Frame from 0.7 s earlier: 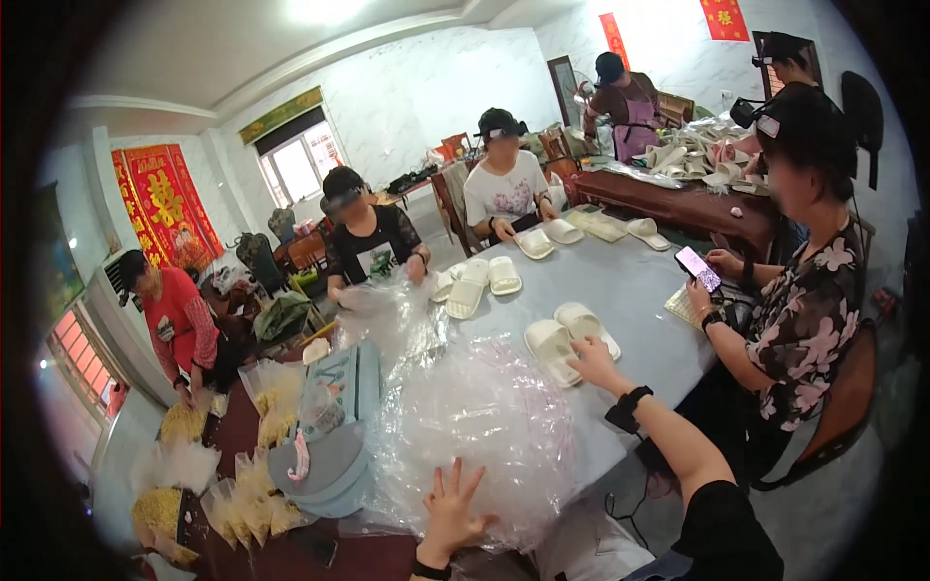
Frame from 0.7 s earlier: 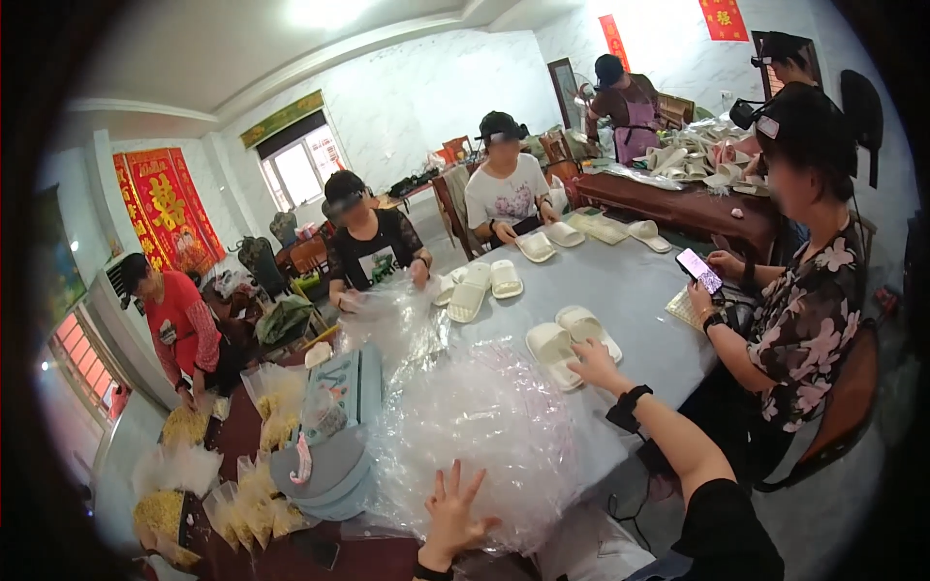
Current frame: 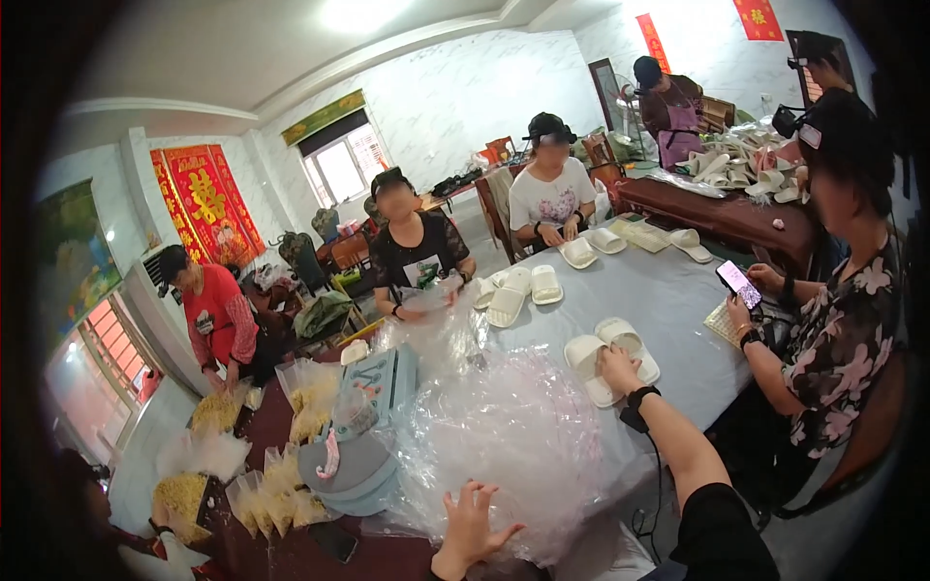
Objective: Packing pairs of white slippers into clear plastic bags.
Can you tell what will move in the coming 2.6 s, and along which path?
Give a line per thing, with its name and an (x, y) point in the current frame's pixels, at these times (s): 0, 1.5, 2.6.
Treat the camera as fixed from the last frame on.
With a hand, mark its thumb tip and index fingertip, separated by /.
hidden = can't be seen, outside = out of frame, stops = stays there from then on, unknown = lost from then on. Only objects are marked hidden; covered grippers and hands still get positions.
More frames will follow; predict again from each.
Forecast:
pair of white slippers: (610, 360) (555, 527) (551, 485)
left hand: (517, 528)/(490, 491) (486, 511)/(472, 480) (472, 522)/(452, 497)
right hand: (592, 369)/(595, 356) (581, 521)/(563, 519) (552, 488)/(555, 486)

